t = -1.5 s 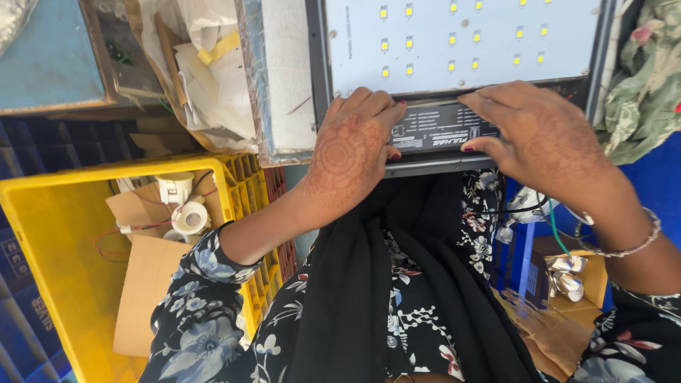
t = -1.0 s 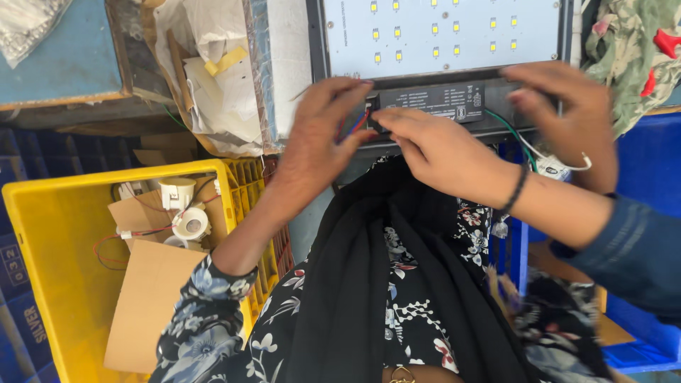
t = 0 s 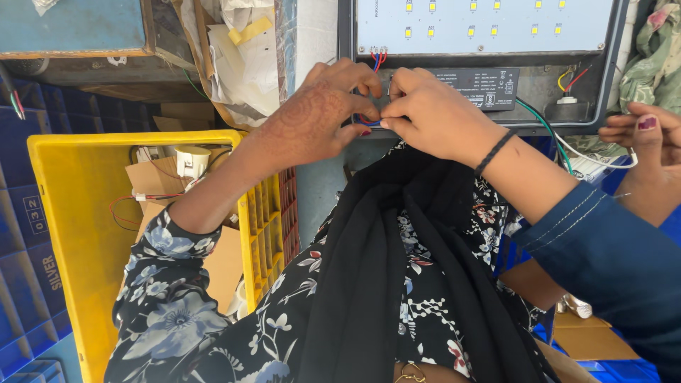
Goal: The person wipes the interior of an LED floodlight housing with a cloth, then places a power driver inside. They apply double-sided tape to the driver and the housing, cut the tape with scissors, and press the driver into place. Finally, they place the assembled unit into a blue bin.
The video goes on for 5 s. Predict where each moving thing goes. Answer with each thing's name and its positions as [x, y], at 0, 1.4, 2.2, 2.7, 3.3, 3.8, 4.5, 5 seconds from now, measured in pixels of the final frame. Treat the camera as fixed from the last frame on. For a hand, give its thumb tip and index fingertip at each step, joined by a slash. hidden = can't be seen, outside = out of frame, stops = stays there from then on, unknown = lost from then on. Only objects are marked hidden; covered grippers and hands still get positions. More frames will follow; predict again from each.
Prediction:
LED floodlight housing: [481, 32] [481, 32] [480, 41] [483, 39] [479, 42] [488, 43] [491, 42] [485, 37]
left hand: [362, 132]/[371, 121] [378, 139]/[387, 113] [360, 100]/[364, 90] [365, 95]/[371, 87] [369, 95]/[375, 87] [371, 95]/[377, 86] [370, 94]/[376, 86] [548, 141]/[571, 61]
right hand: [387, 127]/[386, 121] [402, 110]/[399, 105] [391, 114]/[384, 104] [617, 146]/[616, 141] [638, 125]/[639, 119] [623, 120]/[624, 111] [619, 122]/[622, 114] [616, 118]/[626, 104]

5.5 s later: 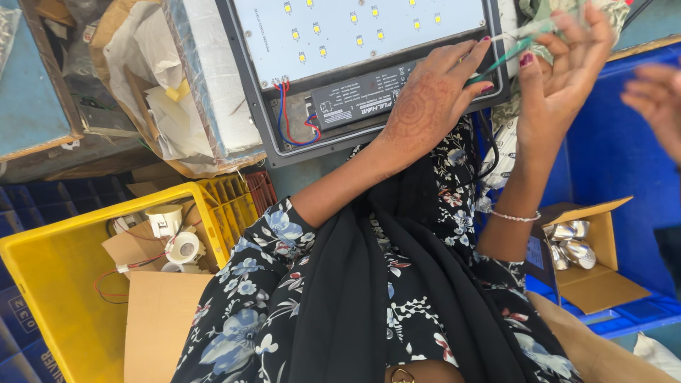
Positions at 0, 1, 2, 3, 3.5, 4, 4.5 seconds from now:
LED floodlight housing: [364, 45] [364, 45] [364, 45] [364, 45] [349, 16] [363, 19] [367, 17]
red-handled scissors: [570, 27] [570, 27] [570, 27] outside outside hidden hidden
left hand: [487, 88]/[485, 38] [466, 81]/[482, 60] [440, 115]/[417, 100] [369, 113]/[373, 90] [236, 94]/[211, 69] [245, 70]/[229, 65] [232, 17]/[231, 69]
right hand: [525, 60]/[587, 17] [516, 68]/[516, 32] [439, 84]/[436, 73] [578, 12]/outside outside unknown

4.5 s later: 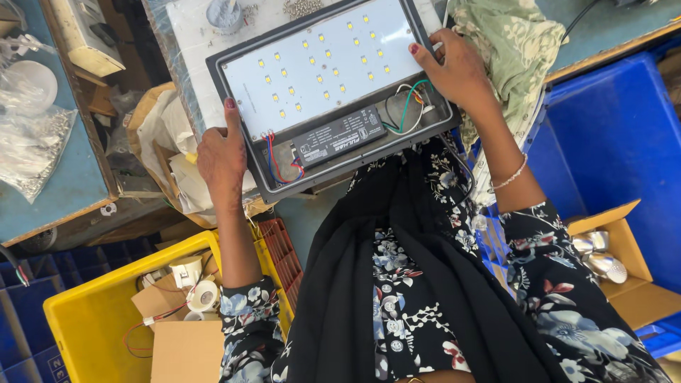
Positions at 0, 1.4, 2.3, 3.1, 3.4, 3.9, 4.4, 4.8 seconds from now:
LED floodlight housing: [332, 87] [337, 101] [602, 252] [617, 195] [579, 188] [551, 175] [542, 172] [553, 170]
black labelled power driver: [337, 137] [346, 171] [536, 262] [593, 221] [556, 207] [533, 197] [533, 189] [548, 182]
left hand: [230, 104]/[234, 141] [236, 142]/[244, 136] [519, 165]/[513, 162] [521, 184]/[526, 178] [431, 174]/[435, 170] [400, 181]/[404, 178] stops
right hand: [413, 49]/[430, 42] [453, 82]/[458, 91] [660, 330]/[676, 322] [652, 211]/outside [594, 188]/[614, 182] [563, 162]/[575, 158] [548, 160]/[548, 159] [624, 122]/[611, 128]

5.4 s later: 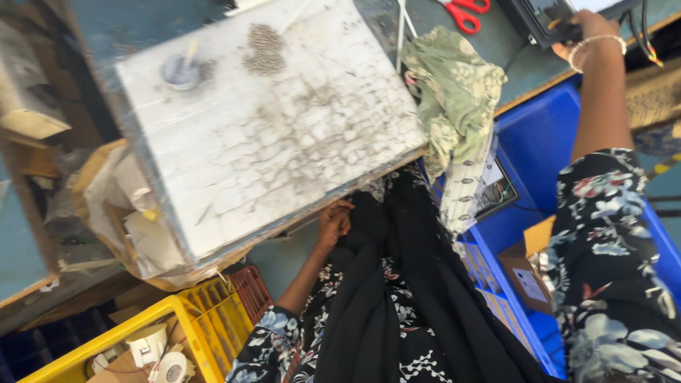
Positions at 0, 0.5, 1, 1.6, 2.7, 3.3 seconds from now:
LED floodlight housing: [569, 13] outside outside outside [585, 7] [286, 173]
left hand: [347, 213]/[351, 209] [328, 255]/[335, 253] [473, 124]/[472, 66] outside unknown
right hand: [575, 9]/[581, 19] outside outside outside [627, 33]/[612, 23] [378, 146]/[372, 147]

